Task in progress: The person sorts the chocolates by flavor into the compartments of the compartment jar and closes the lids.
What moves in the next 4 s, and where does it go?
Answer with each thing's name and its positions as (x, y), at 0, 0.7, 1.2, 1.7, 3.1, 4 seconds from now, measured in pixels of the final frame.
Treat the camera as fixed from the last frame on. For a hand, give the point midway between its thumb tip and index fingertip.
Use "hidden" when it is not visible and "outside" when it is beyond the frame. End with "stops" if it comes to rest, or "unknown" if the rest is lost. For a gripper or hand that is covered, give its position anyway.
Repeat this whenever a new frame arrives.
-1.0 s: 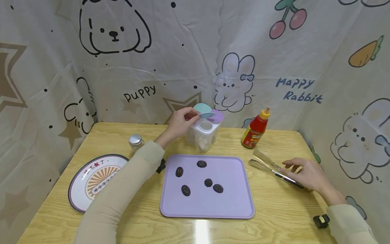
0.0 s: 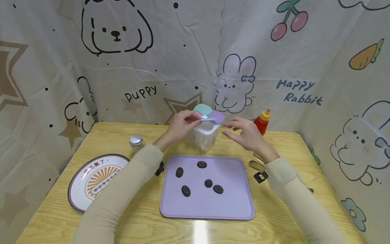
left hand: (200, 121) (201, 128) (202, 129) (201, 130) (204, 130) (190, 123)
right hand: (223, 130) (210, 130) (209, 132) (209, 133) (212, 120) (210, 133)

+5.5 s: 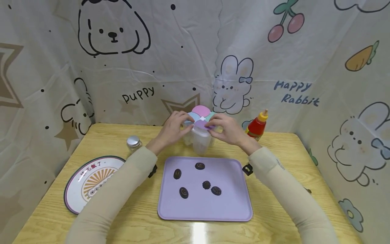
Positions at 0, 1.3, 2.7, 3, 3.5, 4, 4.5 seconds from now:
metal tongs: (308, 190) (308, 190) (271, 170) (271, 170) (267, 167) (254, 179) (241, 190)
left hand: (193, 125) (197, 118) stops
right hand: (207, 129) (230, 132) (273, 173) (273, 174) (271, 172) (258, 184) (248, 195)

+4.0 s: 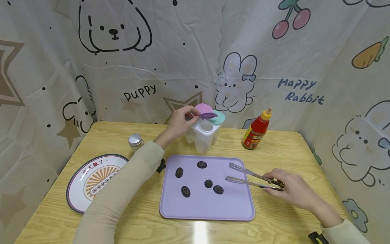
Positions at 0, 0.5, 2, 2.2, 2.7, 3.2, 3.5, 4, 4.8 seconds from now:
metal tongs: (257, 179) (244, 191) (246, 170) (244, 157) (234, 134) (231, 129) (231, 128) (239, 136) (240, 169)
oval dark chocolate: (218, 190) (218, 190) (222, 164) (220, 150) (211, 126) (208, 124) (202, 143) stops
right hand: (261, 183) (250, 194) (254, 174) (252, 163) (243, 141) (238, 134) (239, 134) (247, 143) (247, 172)

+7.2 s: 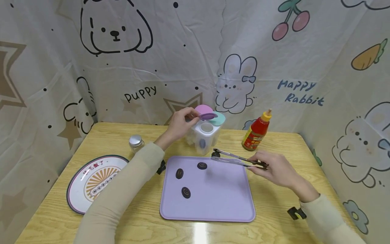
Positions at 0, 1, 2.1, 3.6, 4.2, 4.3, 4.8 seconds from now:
metal tongs: (240, 161) (229, 129) (238, 149) (219, 167) (228, 166) (230, 166) (238, 145)
round fluted dark chocolate: (216, 155) (207, 124) hidden hidden hidden hidden hidden
oval dark chocolate: (202, 165) (202, 165) (202, 165) (201, 166) (207, 165) (208, 164) (214, 140)
right hand: (247, 165) (237, 135) (245, 155) (228, 169) (237, 171) (239, 169) (247, 151)

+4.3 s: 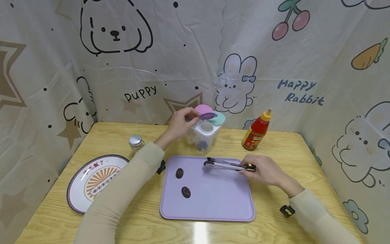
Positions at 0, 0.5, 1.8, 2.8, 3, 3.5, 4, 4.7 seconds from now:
metal tongs: (230, 165) (238, 144) (231, 128) (228, 166) (219, 179) (211, 190) (207, 191) (215, 183)
oval dark chocolate: (208, 163) (214, 140) hidden hidden hidden hidden hidden hidden
oval dark chocolate: (186, 192) (186, 192) (186, 192) (186, 192) (186, 192) (186, 192) (184, 195) (192, 183)
right hand: (239, 169) (247, 151) (240, 133) (235, 170) (228, 180) (220, 189) (219, 190) (227, 184)

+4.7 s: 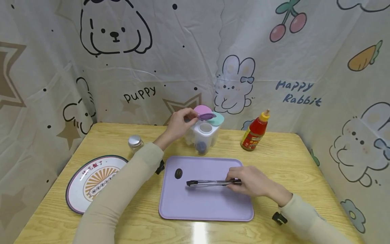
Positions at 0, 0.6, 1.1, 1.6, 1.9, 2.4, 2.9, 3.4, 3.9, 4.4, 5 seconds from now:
metal tongs: (214, 183) (232, 148) (231, 130) (229, 129) (230, 129) (232, 142) (214, 164) (202, 168) (198, 170) (199, 172) (199, 164)
oval dark chocolate: (191, 183) (206, 142) (208, 125) (206, 124) hidden hidden hidden hidden hidden hidden hidden
oval dark chocolate: (179, 174) (179, 174) (179, 174) (179, 174) (179, 174) (179, 174) (179, 174) (179, 174) (178, 173) (173, 169) (174, 163)
right hand: (226, 184) (242, 154) (241, 137) (239, 134) (239, 134) (240, 148) (223, 165) (212, 168) (207, 170) (209, 172) (209, 165)

